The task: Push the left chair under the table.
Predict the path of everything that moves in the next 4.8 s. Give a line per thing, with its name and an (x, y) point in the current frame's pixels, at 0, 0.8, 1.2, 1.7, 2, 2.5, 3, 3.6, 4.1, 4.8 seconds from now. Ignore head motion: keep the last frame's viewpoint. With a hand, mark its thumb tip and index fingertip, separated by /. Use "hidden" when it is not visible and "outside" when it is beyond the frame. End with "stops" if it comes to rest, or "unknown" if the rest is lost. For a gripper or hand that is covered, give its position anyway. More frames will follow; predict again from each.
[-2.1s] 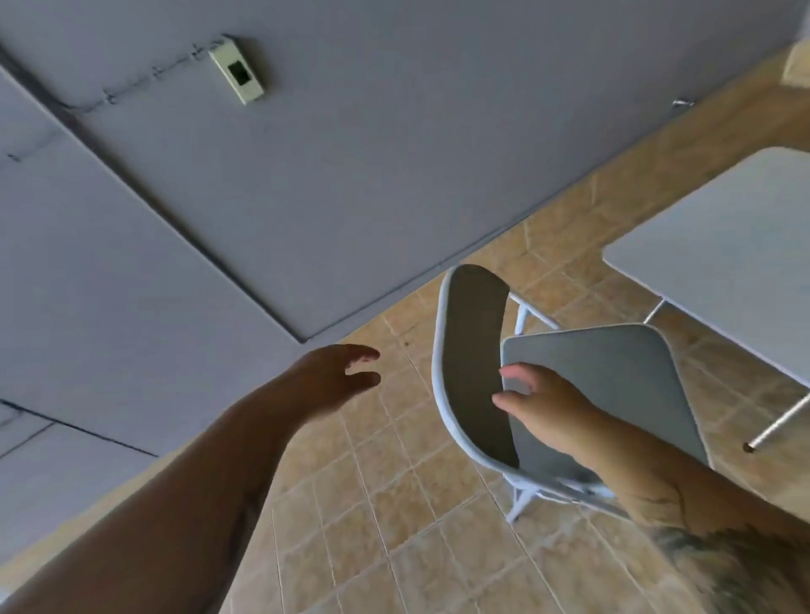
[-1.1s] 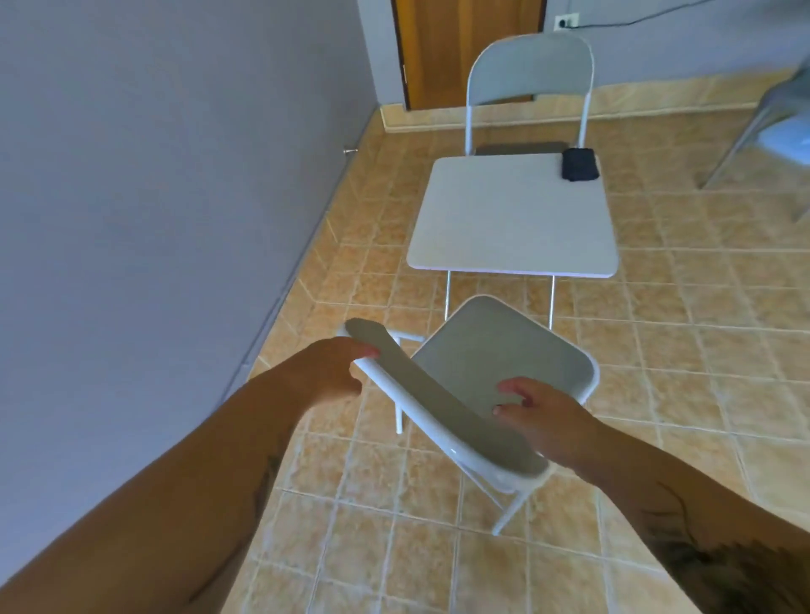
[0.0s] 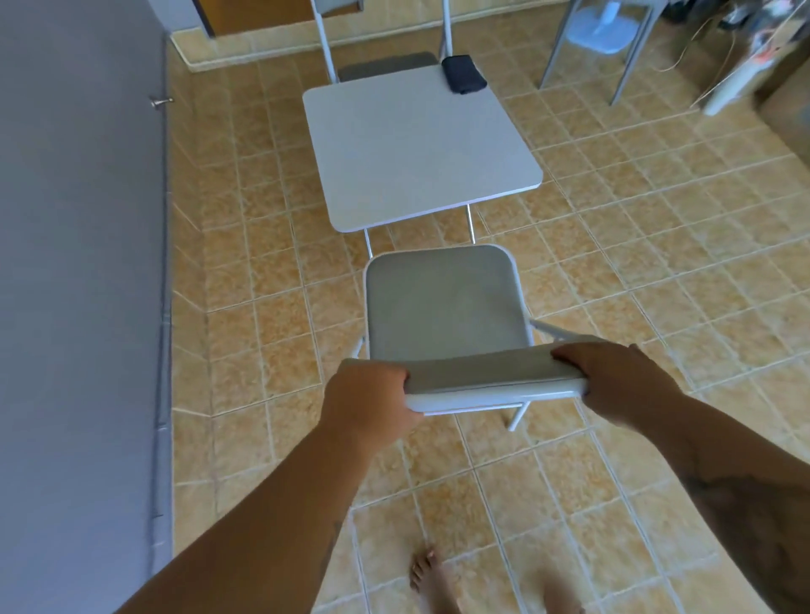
grey folding chair with dark backrest: (449, 339) (441, 279) (448, 266) (447, 267) (445, 262) (445, 255) (447, 249) (452, 249) (454, 244) (458, 235)
left hand: (413, 412)/(400, 395) (387, 289)/(407, 268) (410, 273)/(420, 261) (387, 248)/(376, 276) (388, 248)/(390, 256) (383, 239)/(385, 249) (385, 238)/(393, 245) (391, 236)/(391, 256) (380, 230)/(350, 223) (384, 220)/(394, 233)
right hand: (587, 375)/(547, 354) (547, 257)/(526, 257) (559, 232)/(538, 233) (561, 209)/(573, 206) (558, 208)/(569, 206) (553, 201)/(562, 202) (557, 193)/(563, 193) (570, 193)/(565, 196) (567, 188)/(570, 192) (558, 182)/(545, 200)

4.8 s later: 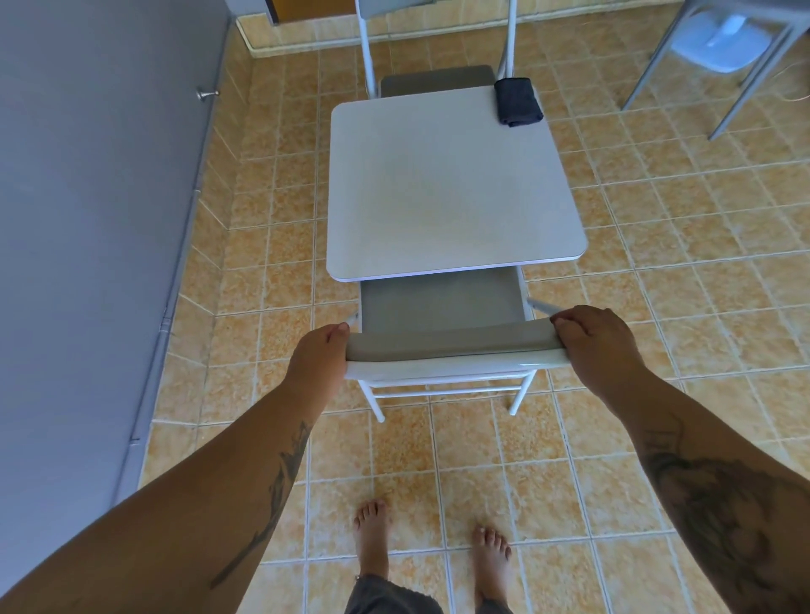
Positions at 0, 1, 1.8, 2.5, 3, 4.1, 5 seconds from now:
grey folding chair with dark backrest: (445, 328) (445, 359) stops
left hand: (338, 322)/(353, 331) (388, 345)/(389, 336) (604, 110)/(565, 134) outside outside outside outside
right hand: (566, 317)/(551, 324) (553, 306)/(551, 312) (793, 49)/(762, 41) outside outside outside outside

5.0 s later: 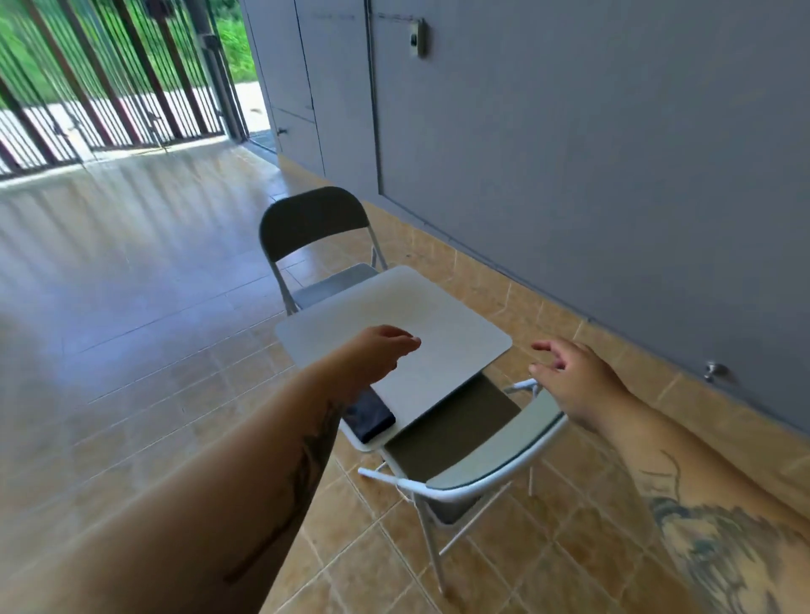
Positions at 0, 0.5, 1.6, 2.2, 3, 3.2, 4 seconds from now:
folding chair with pale backrest: (462, 449) (462, 449) (486, 431) (491, 425) (493, 420) (496, 419) (522, 418)
left hand: (417, 338)/(413, 341) (483, 401)/(470, 404) (502, 469)/(496, 435) (501, 471)/(498, 435) (468, 458)/(428, 487) (467, 461)/(429, 489) (473, 415)/(433, 433)
right hand: (534, 361)/(530, 341) (562, 367)/(546, 351) (582, 389)/(555, 380) (586, 391)/(565, 384) (573, 364)/(567, 369) (573, 360)/(568, 360) (556, 354)/(557, 342)

